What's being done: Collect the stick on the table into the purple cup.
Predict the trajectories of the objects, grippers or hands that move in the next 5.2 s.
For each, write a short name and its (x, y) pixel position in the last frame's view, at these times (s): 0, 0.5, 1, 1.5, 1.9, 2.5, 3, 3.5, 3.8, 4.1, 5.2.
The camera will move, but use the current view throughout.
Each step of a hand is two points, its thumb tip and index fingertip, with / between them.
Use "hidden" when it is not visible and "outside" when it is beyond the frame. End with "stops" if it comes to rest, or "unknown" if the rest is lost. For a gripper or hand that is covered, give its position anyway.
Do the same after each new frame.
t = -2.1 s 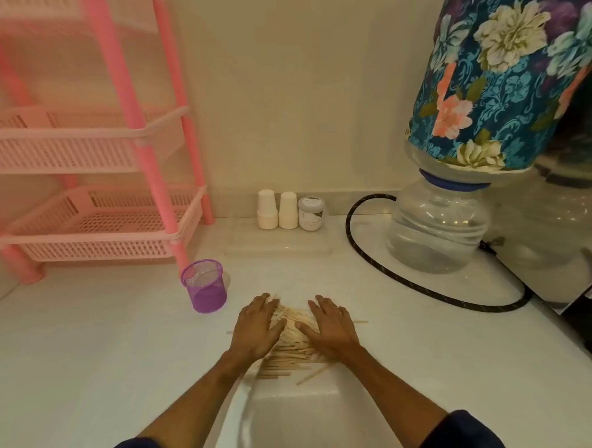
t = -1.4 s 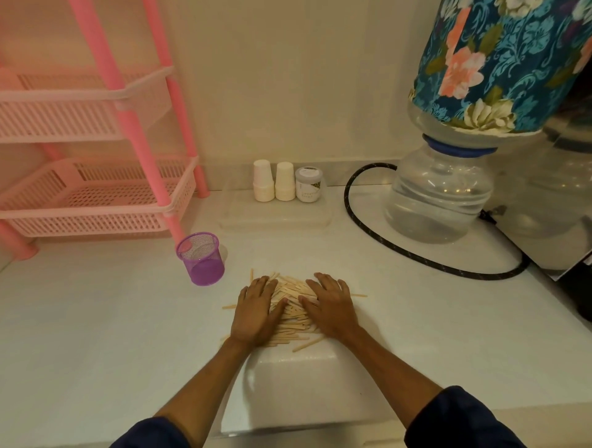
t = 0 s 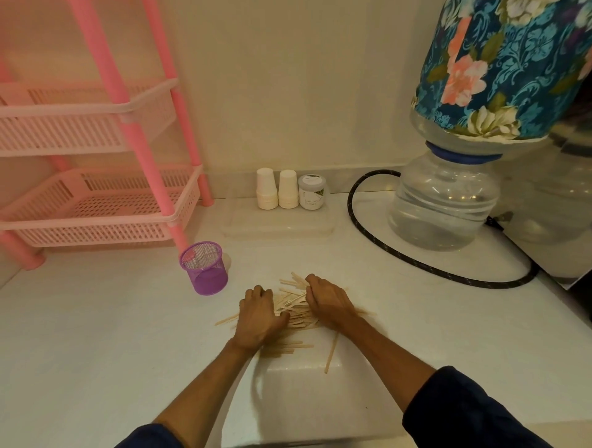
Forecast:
bunch of wooden sticks: (270, 305) (262, 299) (252, 289) (259, 276) (259, 267) (241, 253) (182, 207) (186, 232) (194, 245) (199, 257) hidden
bunch of wooden sticks: (314, 297) (315, 285) (321, 280) (327, 282) (324, 267) (321, 245) (254, 200) (213, 225) (211, 240) (216, 235) hidden
left hand: (287, 309)/(273, 297) (273, 295)/(277, 301) (264, 276)/(263, 286) (269, 277)/(262, 286) (272, 259)/(262, 278) (255, 233)/(245, 257) (186, 184)/(191, 211) (188, 214)/(197, 230) (187, 218)/(200, 234) (186, 214)/(201, 236) (193, 241)/(188, 242)
right hand: (309, 286)/(308, 284) (314, 276)/(309, 278) (318, 261)/(324, 282) (302, 254)/(316, 282) (303, 267)/(320, 276) (304, 228)/(315, 242) (251, 171)/(253, 194) (209, 199)/(206, 223) (207, 205)/(205, 229) (211, 207)/(203, 233) (206, 245)/(227, 236)

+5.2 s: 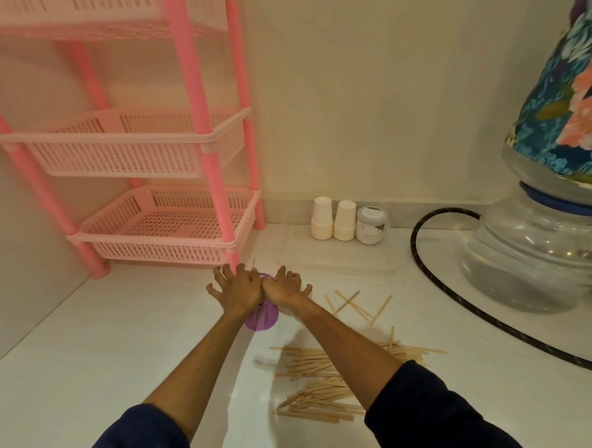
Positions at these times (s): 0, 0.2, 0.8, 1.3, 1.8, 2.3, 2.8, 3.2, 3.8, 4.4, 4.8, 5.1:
bunch of wooden sticks: hidden hidden hidden hidden (327, 363) (322, 331) (294, 293) (245, 262) (245, 268) (252, 283) (253, 285) hidden
bunch of wooden sticks: hidden hidden hidden hidden (378, 360) (383, 340) (377, 283) (345, 234) (275, 251) (270, 270) (265, 282) hidden
left hand: (250, 271)/(244, 270) (250, 268)/(244, 265) (266, 255)/(259, 246) (338, 362)/(323, 328) (331, 364)/(335, 357) (333, 335)/(332, 336) (308, 290)/(293, 307) (246, 227)/(251, 255) (247, 239)/(259, 266) (238, 246)/(256, 266) (235, 250)/(254, 264) (237, 251)/(251, 265)
right hand: (264, 277)/(283, 268) (262, 271)/(277, 269) (287, 265)/(290, 258) (351, 347)/(350, 328) (365, 356)/(363, 356) (369, 335)/(372, 337) (355, 287)/(388, 300) (335, 209)/(342, 237) (273, 229)/(270, 250) (279, 233)/(261, 260) (276, 245)/(256, 263) (265, 253)/(262, 251)

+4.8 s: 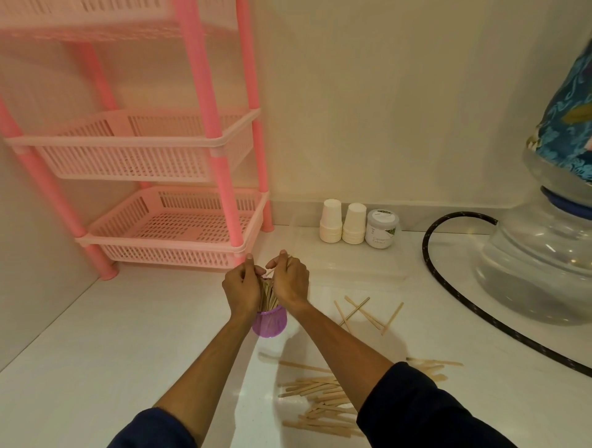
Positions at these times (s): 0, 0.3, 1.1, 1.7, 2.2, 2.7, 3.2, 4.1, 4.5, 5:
bunch of wooden sticks: hidden hidden hidden (324, 379) (323, 377) (326, 345) (309, 304) (247, 259) (253, 270) (263, 290)
bunch of wooden sticks: hidden hidden hidden (393, 380) (406, 373) (420, 353) (403, 303) (300, 254) (286, 267) (278, 287)
left hand: (245, 256)/(263, 271) (246, 257)/(261, 271) (330, 314)/(326, 309) (351, 406)/(335, 366) (334, 384)/(340, 378) (333, 350)/(328, 352) (328, 297)/(309, 318) (256, 244)/(253, 260) (262, 259)/(265, 271) (248, 247)/(267, 271)
right hand: (286, 251)/(266, 269) (275, 259)/(272, 256) (348, 296)/(348, 292) (379, 393)/(368, 360) (382, 378)/(376, 375) (403, 348)/(403, 349) (374, 305)/(414, 320) (296, 230)/(299, 243) (282, 246)/(280, 262) (296, 238)/(272, 261)

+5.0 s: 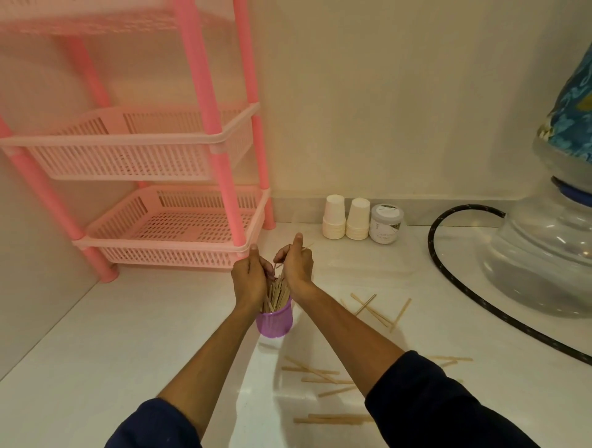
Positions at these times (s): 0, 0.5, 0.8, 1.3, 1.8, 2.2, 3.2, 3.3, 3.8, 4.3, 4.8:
bunch of wooden sticks: hidden hidden hidden hidden (374, 314) (366, 316) (359, 349) (358, 349) (331, 290) (267, 256) (257, 279)
bunch of wooden sticks: hidden hidden hidden hidden (403, 315) (417, 346) (407, 374) (408, 375) (409, 338) (363, 268) (281, 277)
left hand: (251, 246)/(272, 271) (256, 252)/(277, 267) (258, 248)/(272, 258) (336, 314)/(331, 297) (352, 324)/(375, 293) (357, 316)/(362, 316) (335, 360)/(341, 365) (341, 356)/(344, 358) (327, 294)/(338, 290) (265, 255)/(272, 252) (252, 284)/(264, 276)
right hand: (301, 236)/(277, 260) (280, 252)/(286, 262) (282, 244)/(295, 244) (357, 300)/(356, 294) (407, 338)/(393, 312) (419, 341)/(413, 335) (420, 379)/(415, 372) (424, 376)/(422, 377) (421, 346)/(415, 345) (363, 262)/(360, 258) (280, 264)/(281, 263)

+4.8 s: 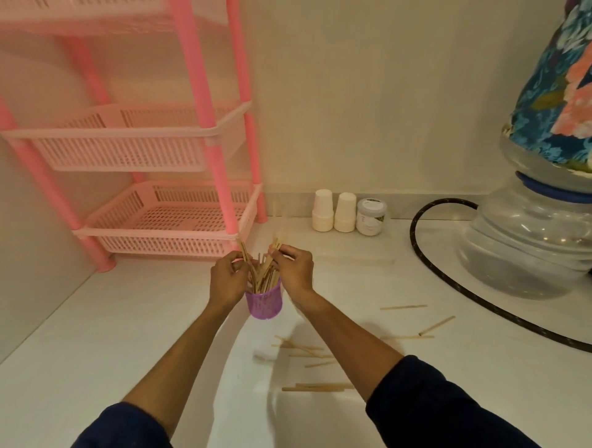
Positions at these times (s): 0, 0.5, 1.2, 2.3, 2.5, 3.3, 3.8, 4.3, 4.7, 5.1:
bunch of wooden sticks: (248, 263) (255, 276) (259, 277) hidden hidden hidden hidden hidden hidden hidden
bunch of wooden sticks: (270, 261) (267, 272) (272, 274) hidden hidden hidden hidden hidden hidden hidden
bunch of wooden sticks: hidden hidden hidden (317, 388) (317, 388) (327, 388) (327, 376) (326, 373) (328, 371) (333, 366)
bunch of wooden sticks: hidden hidden hidden hidden hidden (411, 312) (393, 356) (382, 368) (383, 373) (388, 370)
left hand: (244, 267)/(254, 260) (250, 267)/(256, 265) (255, 263)/(261, 257) (242, 270)/(250, 261) (247, 267)/(253, 259) (330, 390)/(323, 327) (332, 382)/(325, 357) (326, 373)/(328, 370) (324, 370)/(323, 371) (322, 371)/(322, 377)
right hand: (269, 249)/(270, 248) (271, 264)/(269, 258) (269, 280)/(270, 278) (293, 259)/(294, 267) (276, 258)/(288, 255) (416, 326)/(409, 311) (387, 368)/(393, 354) (383, 374)/(382, 362) (388, 371)/(388, 372) (391, 367)/(386, 363)

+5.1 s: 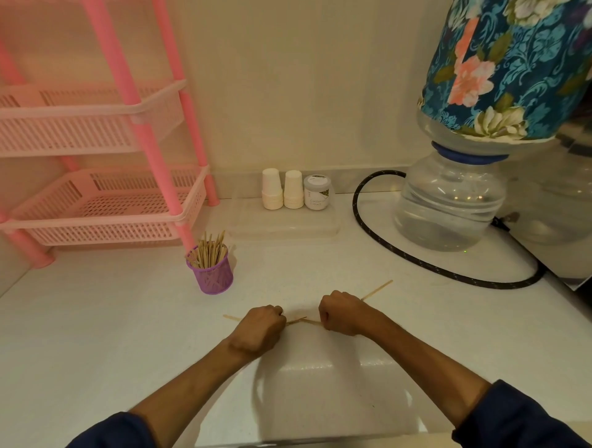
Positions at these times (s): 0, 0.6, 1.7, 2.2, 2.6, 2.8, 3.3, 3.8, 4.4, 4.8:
bunch of wooden sticks: (278, 324) (273, 310) (243, 303) (241, 303) (237, 305) (247, 301) (239, 270) (186, 239) (183, 231) (196, 238)
bunch of wooden sticks: (328, 322) (333, 318) (368, 295) (369, 293) (367, 293) (369, 292) (358, 277) (306, 229) (224, 223) (219, 238)
left hand: (270, 331)/(269, 335) (273, 311)/(278, 309) (260, 302)/(257, 308) (251, 309)/(250, 314) (254, 309)/(254, 298) (258, 302)/(255, 294) (238, 265)/(244, 265) (202, 221)/(197, 222) (187, 203)/(193, 226) (195, 213)/(208, 234)
right hand: (330, 319)/(327, 317) (336, 316)/(338, 322) (371, 289)/(369, 292) (371, 289)/(372, 293) (372, 291)/(375, 296) (371, 293)/(373, 298) (354, 272)/(349, 273) (305, 215)/(302, 212) (227, 219)/(221, 217) (219, 235)/(218, 233)

